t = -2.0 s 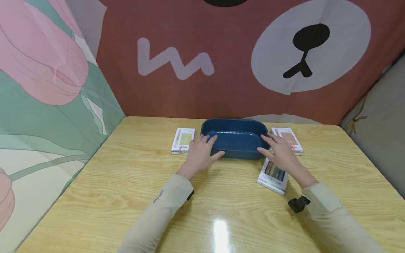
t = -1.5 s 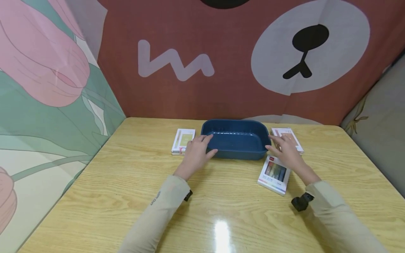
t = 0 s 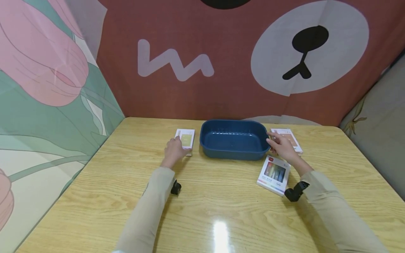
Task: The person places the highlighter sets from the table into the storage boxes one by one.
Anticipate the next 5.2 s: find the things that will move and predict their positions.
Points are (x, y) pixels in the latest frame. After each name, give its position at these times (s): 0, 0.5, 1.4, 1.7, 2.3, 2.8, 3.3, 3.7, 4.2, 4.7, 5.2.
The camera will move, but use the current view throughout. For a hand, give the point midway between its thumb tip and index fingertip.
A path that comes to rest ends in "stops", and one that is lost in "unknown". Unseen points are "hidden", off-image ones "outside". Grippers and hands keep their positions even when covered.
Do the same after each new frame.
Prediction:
white highlighter box with yellow panel: (185, 141) (185, 140) (185, 139) (185, 139) (186, 140) (188, 140) (186, 139) (183, 129) (192, 120) (206, 126) (212, 130)
left hand: (187, 144) (186, 145) (185, 144) (183, 142) (178, 139) (180, 140) (179, 137) (177, 129) (185, 121) (201, 126) (209, 129)

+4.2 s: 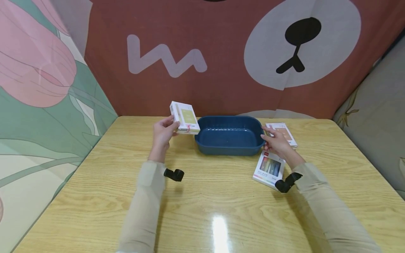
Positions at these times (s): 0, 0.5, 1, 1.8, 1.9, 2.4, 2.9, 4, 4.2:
white highlighter box with yellow panel: (185, 117) (200, 123) (207, 127) (211, 132) (211, 132) (209, 132) (214, 135) stops
left hand: (179, 119) (195, 123) (203, 126) (210, 134) (209, 136) (206, 138) (206, 138) (201, 129) (200, 130)

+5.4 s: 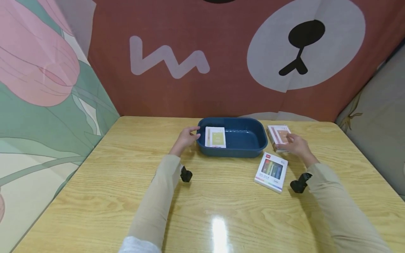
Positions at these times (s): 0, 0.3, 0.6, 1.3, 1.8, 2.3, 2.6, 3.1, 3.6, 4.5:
white highlighter box with orange panel: (281, 138) (283, 138) (284, 139) (287, 141) (286, 142) (289, 135) (287, 131) (277, 127) (265, 129) (251, 132)

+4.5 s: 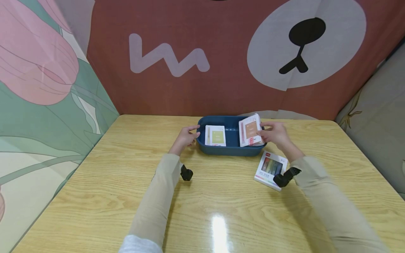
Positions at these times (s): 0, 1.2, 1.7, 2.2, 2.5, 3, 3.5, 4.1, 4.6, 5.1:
white highlighter box with orange panel: (251, 131) (246, 133) (244, 137) stops
right hand: (261, 129) (256, 132) (257, 133) (261, 133) (265, 135) (272, 142) (281, 150) (282, 157) stops

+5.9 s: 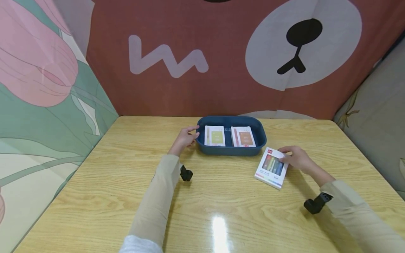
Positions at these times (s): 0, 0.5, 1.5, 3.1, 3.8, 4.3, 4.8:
white box of multicolored highlighters: (272, 168) (270, 165) (275, 162) (275, 137) (256, 128) (250, 132) (246, 134)
right hand: (281, 155) (281, 152) (289, 148) (287, 125) (270, 119) (263, 121) (256, 125)

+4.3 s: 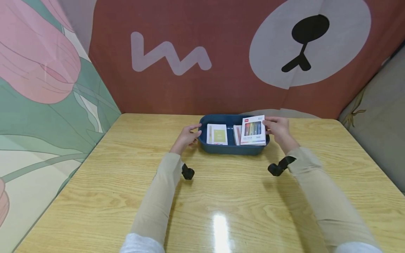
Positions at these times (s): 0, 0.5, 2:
white box of multicolored highlighters: (253, 131) (249, 133) (246, 135)
right hand: (266, 120) (259, 124) unknown

